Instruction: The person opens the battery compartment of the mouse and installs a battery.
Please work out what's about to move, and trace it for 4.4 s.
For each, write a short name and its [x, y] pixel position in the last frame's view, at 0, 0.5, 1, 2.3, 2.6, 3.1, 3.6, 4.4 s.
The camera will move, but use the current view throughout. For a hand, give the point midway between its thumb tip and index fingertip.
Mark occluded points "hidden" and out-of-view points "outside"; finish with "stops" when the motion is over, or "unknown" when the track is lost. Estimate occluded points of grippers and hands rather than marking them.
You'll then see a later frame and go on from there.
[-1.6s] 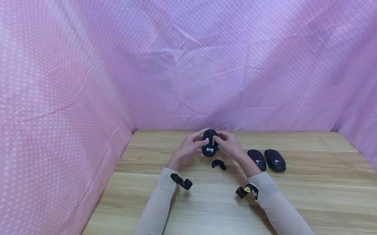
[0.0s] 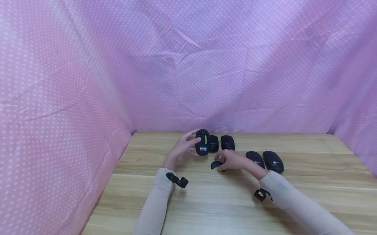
grey and black wireless mouse: [203, 142] [203, 144] [203, 144] [208, 144] stops
black curved battery cover: [217, 164] [217, 168] [217, 170] [211, 133] stops
left hand: [199, 135] [200, 136] [200, 137] [206, 137] stops
right hand: [215, 166] [218, 168] [218, 172] [213, 135] [212, 135] [213, 136] stops

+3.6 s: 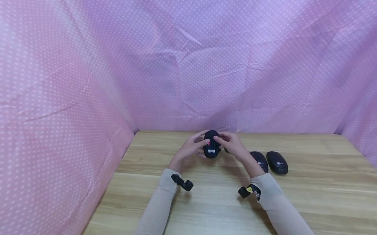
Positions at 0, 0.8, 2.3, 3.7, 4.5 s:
grey and black wireless mouse: [211, 144] [211, 144] [209, 132] [197, 142] [198, 144]
left hand: [209, 136] [209, 136] [205, 134] [194, 143] [194, 146]
right hand: [214, 137] [213, 137] [213, 134] [197, 144] [198, 146]

